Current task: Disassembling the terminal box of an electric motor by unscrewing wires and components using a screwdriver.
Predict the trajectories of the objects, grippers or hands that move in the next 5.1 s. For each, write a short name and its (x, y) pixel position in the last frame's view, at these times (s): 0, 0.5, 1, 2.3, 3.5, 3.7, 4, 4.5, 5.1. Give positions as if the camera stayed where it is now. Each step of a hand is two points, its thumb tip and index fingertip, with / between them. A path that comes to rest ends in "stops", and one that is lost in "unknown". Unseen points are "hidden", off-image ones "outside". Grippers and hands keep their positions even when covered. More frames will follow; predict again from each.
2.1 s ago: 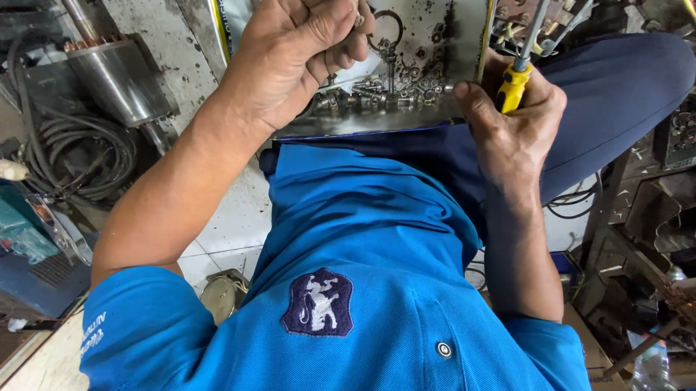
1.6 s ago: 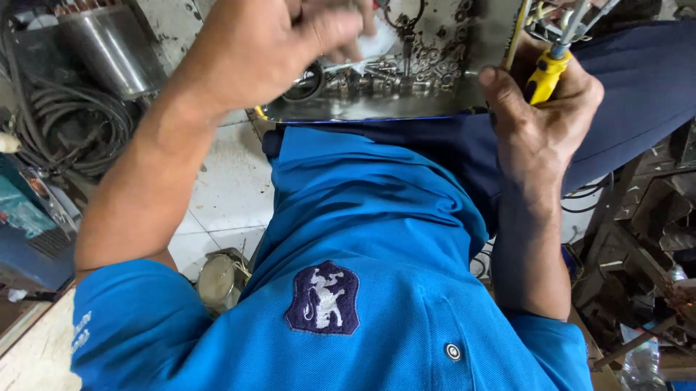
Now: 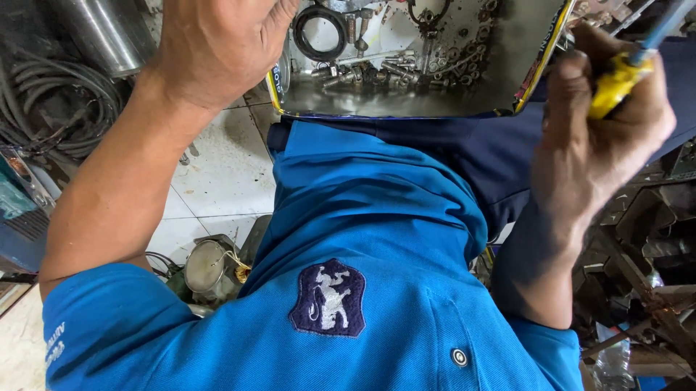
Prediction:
yellow-handled screwdriver: (636, 58) (632, 72) (531, 61) (674, 104) (440, 114) (455, 122) (498, 146) (560, 132) (556, 120)
metal tin of bolts and nuts: hidden hidden (377, 52) outside hidden hidden hidden hidden hidden
small screw with washer: hidden hidden hidden hidden (485, 77) (492, 91) (513, 108) stops
right hand: (564, 52)/(577, 35) (553, 57)/(616, 7) (502, 69)/(539, 23) (629, 100)/(653, 85) (450, 113)/(479, 91) (463, 125)/(493, 97) (517, 131)/(522, 116) (537, 124)/(547, 119) (506, 124)/(528, 115)

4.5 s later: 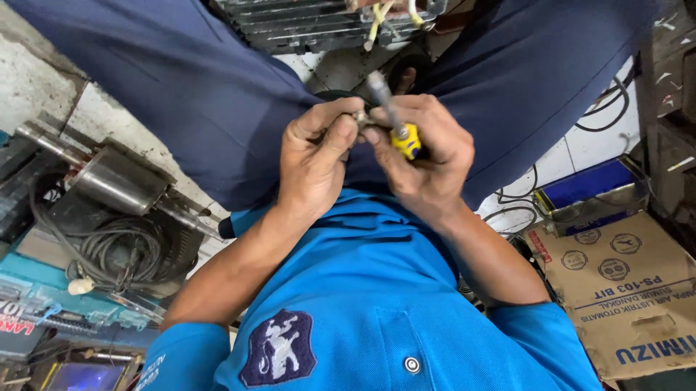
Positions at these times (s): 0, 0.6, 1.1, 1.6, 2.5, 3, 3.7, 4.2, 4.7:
yellow-handled screwdriver: (396, 121) (393, 109) (412, 93) (415, 99) (418, 91) (422, 95) (434, 93) (428, 86) (502, 21)
small screw with washer: (362, 119) (357, 118) (358, 119) (359, 121) (363, 134) (358, 126) (367, 132) (376, 120) (453, 20)
brown terminal block: (375, 2) (375, 2) (375, 2) (375, 2) (375, 2) (375, 2) (375, 2) (375, 2) outside
left hand: (354, 128)/(356, 106) (352, 120)/(361, 105) (354, 122)/(356, 107) (353, 125)/(357, 111) (362, 139)/(364, 123) (355, 129)/(356, 117) (362, 134)/(367, 119) (375, 130)/(380, 109) (374, 19)/outside
right hand: (369, 126)/(375, 117) (354, 136)/(363, 120) (358, 131)/(371, 113) (364, 129)/(373, 116) (377, 125)/(378, 136) (369, 132)/(375, 122) (384, 126)/(382, 125) (383, 121)/(386, 116) (453, 31)/(458, 18)

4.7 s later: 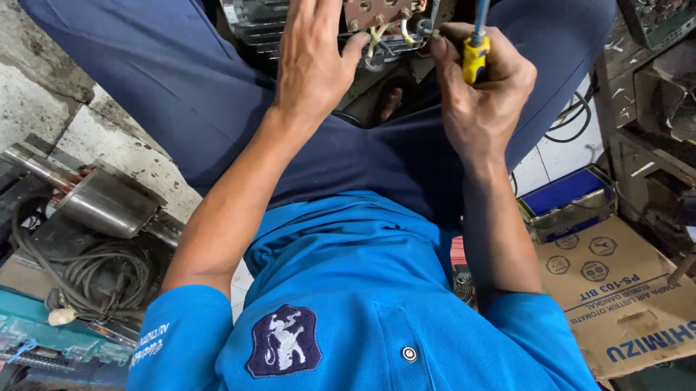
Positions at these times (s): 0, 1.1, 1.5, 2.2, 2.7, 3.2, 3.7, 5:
yellow-handled screwdriver: (478, 35) (458, 26) (443, 21) (408, 7) (417, 6) (477, 58) (456, 61) (412, 58)
small screw with washer: (435, 34) (424, 26) hidden hidden hidden (396, 2) (396, 2) (400, 8)
brown terminal block: (377, 11) (403, 3) (398, 6) (389, 4) (393, 2) (400, 3) (408, 5) (413, 11)
left hand: (363, 35)/outside (381, 28)/outside (381, 27)/outside (372, 27)/outside (382, 29)/outside (393, 22)/outside (384, 27)/outside (395, 31)/outside
right hand: (435, 43)/(440, 32) (426, 36)/(433, 21) (421, 33)/(430, 17) (394, 23)/(405, 10) (402, 25)/outside (477, 87)/(510, 71) (467, 89)/(486, 80) (404, 89)/(410, 79)

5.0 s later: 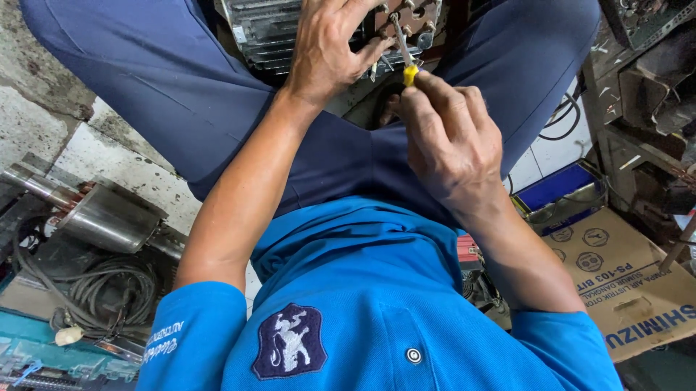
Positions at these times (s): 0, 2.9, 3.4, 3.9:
yellow-handled screwdriver: (409, 65) (433, 58) (441, 53) (428, 61)
small screw with washer: (394, 16) (396, 22) (397, 27) (396, 31)
right hand: (403, 95)/(408, 86) (437, 63)/(455, 66) (455, 47)/(469, 66) (432, 67)/(470, 91)

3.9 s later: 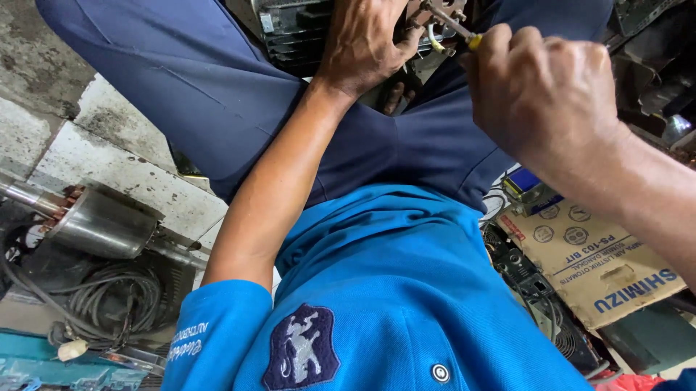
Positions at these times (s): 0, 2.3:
right hand: (474, 44)/(515, 70) (505, 35)/(502, 7)

